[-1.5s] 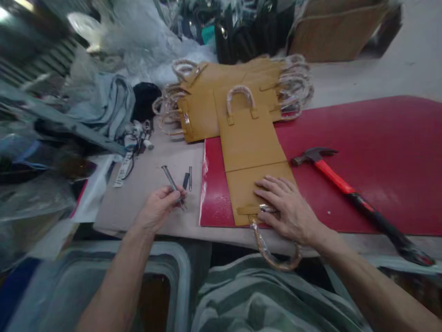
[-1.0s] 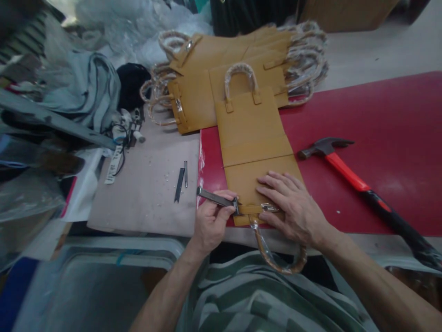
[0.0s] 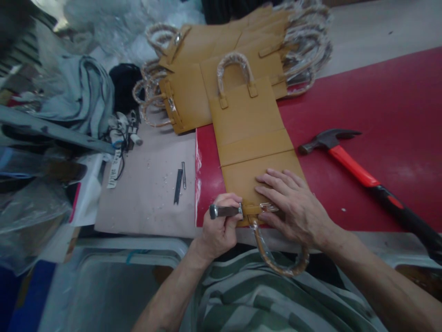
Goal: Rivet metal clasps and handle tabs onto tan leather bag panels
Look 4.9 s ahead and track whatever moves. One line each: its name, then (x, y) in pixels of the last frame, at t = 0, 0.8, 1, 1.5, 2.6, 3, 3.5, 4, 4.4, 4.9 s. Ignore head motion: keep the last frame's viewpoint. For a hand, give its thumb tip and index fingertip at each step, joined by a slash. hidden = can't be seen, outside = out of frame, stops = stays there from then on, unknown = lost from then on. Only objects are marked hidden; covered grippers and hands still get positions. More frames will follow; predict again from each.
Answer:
tan leather bag panel with handles: (256, 149) (256, 149) (256, 149) (255, 149) (257, 152) (258, 153) (262, 157) (266, 155) (261, 155) (256, 159)
two-pronged steel punch: (225, 211) (217, 206) (218, 206) (219, 199) (201, 195) (199, 200) (200, 201) (197, 207) (199, 208) (204, 200)
left hand: (238, 213)/(241, 208) (235, 212)/(236, 209) (235, 212)/(236, 209) (233, 208)/(235, 206) (217, 203)/(219, 201) (215, 209)/(217, 205) (217, 211)/(220, 209) (215, 217)/(218, 213) (220, 223)/(223, 218) (223, 213)/(224, 209)
right hand: (260, 211)/(256, 191) (316, 247)/(318, 231) (316, 262)/(311, 244) (273, 249)/(261, 234) (241, 229)/(244, 250) (242, 233)/(245, 254) (247, 242)/(249, 256) (250, 242)/(253, 256) (248, 242)/(251, 257) (243, 240)/(249, 250)

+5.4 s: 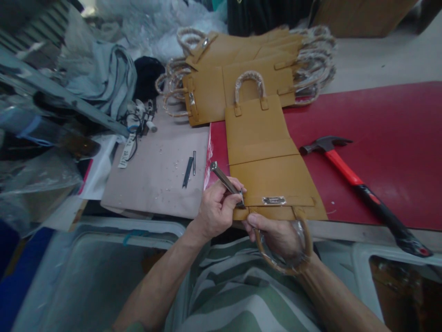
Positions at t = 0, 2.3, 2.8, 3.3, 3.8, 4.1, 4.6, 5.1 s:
tan leather bag panel with handles: (263, 153) (263, 144) (263, 144) (263, 144) (265, 149) (262, 156) (265, 155) (259, 149)
red and black claw hammer: (358, 184) (408, 172) (361, 209) (384, 187) (380, 192) stops
two-pronged steel punch: (227, 183) (248, 184) (247, 184) (247, 186) (230, 186) (251, 175) (254, 176) (257, 170)
left hand: (240, 194)/(242, 192) (247, 196)/(252, 195) (246, 195)/(252, 194) (247, 195)/(251, 193) (240, 190)/(242, 188) (267, 184)/(265, 183) (272, 185)/(266, 185) (273, 180)/(273, 180)
right hand: (250, 214)/(250, 227) (379, 173)/(376, 193) (366, 225)/(379, 233) (379, 184)/(374, 187) (294, 216)/(295, 217) (279, 231)/(284, 233) (302, 215)/(287, 210) (292, 206)/(283, 217)

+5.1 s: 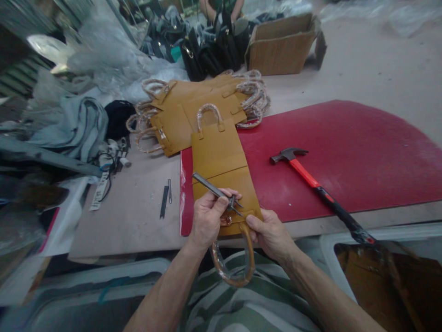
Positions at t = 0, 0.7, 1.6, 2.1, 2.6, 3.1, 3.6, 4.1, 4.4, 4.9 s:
red and black claw hammer: (317, 187) (317, 187) (317, 187) (317, 187) (317, 187) (320, 193) (400, 228) (376, 235) (324, 191) (308, 190)
two-pronged steel punch: (214, 189) (217, 189) (222, 189) (230, 190) (241, 198) (245, 195) (248, 193) (249, 195) (249, 195) (207, 181)
left hand: (227, 195)/(230, 195) (230, 195)/(233, 194) (237, 198)/(239, 196) (241, 200)/(244, 198) (245, 205)/(248, 203) (247, 206)/(249, 205) (247, 206)/(250, 206) (246, 205)/(250, 207) (247, 206)/(251, 206) (218, 185)/(223, 187)
right hand: (247, 215)/(248, 226) (241, 210)/(244, 222) (245, 220)/(246, 230) (246, 220)/(249, 227) (257, 232)/(252, 227) (315, 194)/(321, 192) (355, 206)/(358, 216) (334, 226)/(351, 236) (318, 183)/(321, 194) (248, 215)/(244, 201)

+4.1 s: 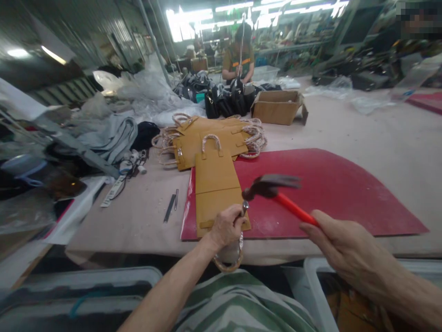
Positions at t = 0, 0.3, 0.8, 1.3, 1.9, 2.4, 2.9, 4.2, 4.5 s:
red and black claw hammer: (319, 226) (302, 211) (291, 207) stops
two-pronged steel punch: (244, 208) (245, 209) (213, 192) (161, 198) stops
flat dark notched punch: (169, 207) (169, 207) (169, 207) (169, 207) (169, 207) (169, 207) (169, 207) (174, 203) (194, 205)
left hand: (242, 217)/(244, 218) (242, 217)/(245, 217) (221, 195)/(224, 198) (157, 205)/(157, 210) (209, 226)/(210, 228) (201, 234)/(211, 232) (207, 228)/(215, 224) (177, 202)/(171, 202) (198, 207)/(192, 201)
right hand: (298, 222)/(311, 234) (298, 205)/(301, 215) (242, 227)/(240, 214) (244, 223)/(241, 215) (239, 223)/(235, 224) (245, 224)/(235, 224) (242, 226)/(237, 217) stops

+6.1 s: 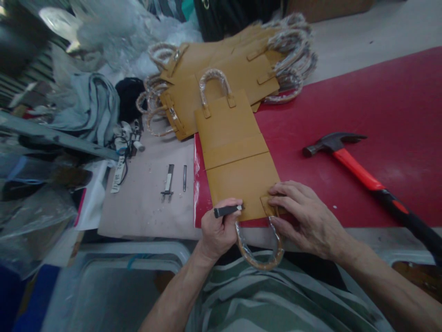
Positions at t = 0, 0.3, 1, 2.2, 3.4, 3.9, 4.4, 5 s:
red and black claw hammer: (380, 188) (380, 188) (380, 188) (380, 188) (357, 262) (384, 231) (362, 184) (376, 193)
flat dark notched punch: (227, 210) (226, 209) (230, 205) (235, 208) (243, 201) (242, 201) (240, 207) (226, 204)
left hand: (235, 211)/(238, 204) (235, 210)/(236, 203) (237, 207)/(241, 203) (240, 209)/(244, 205) (242, 208)/(248, 204) (242, 207)/(246, 204) (243, 211)/(247, 208) (235, 205)/(238, 201)
right hand: (273, 219)/(269, 205) (273, 217)/(268, 204) (273, 218)/(268, 205) (272, 219)/(269, 205) (360, 279)/(384, 286) (347, 239)/(375, 255) (325, 187)/(323, 181) (273, 207)/(271, 198)

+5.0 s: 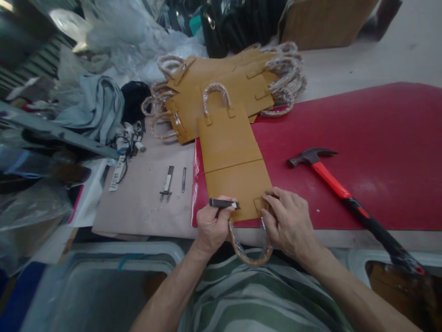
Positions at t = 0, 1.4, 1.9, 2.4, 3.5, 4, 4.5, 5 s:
red and black claw hammer: (347, 197) (347, 196) (371, 207) hidden (339, 192) stops
flat dark notched punch: (222, 204) (242, 206) (239, 212) (239, 209) (171, 183) (170, 194) (168, 208) (168, 208)
thin round steel punch: (184, 180) (184, 180) (184, 180) (184, 180) (184, 180) (184, 180) (185, 179) (229, 196)
left hand: (231, 206)/(234, 202) (243, 206)/(247, 204) (244, 206)/(248, 202) (244, 205)/(248, 202) (183, 184)/(185, 188) (185, 179)/(183, 183) (190, 172)/(187, 178) (230, 193)/(229, 195)
right hand: (265, 209)/(263, 201) (327, 195)/(334, 187) (343, 195)/(349, 214) unknown

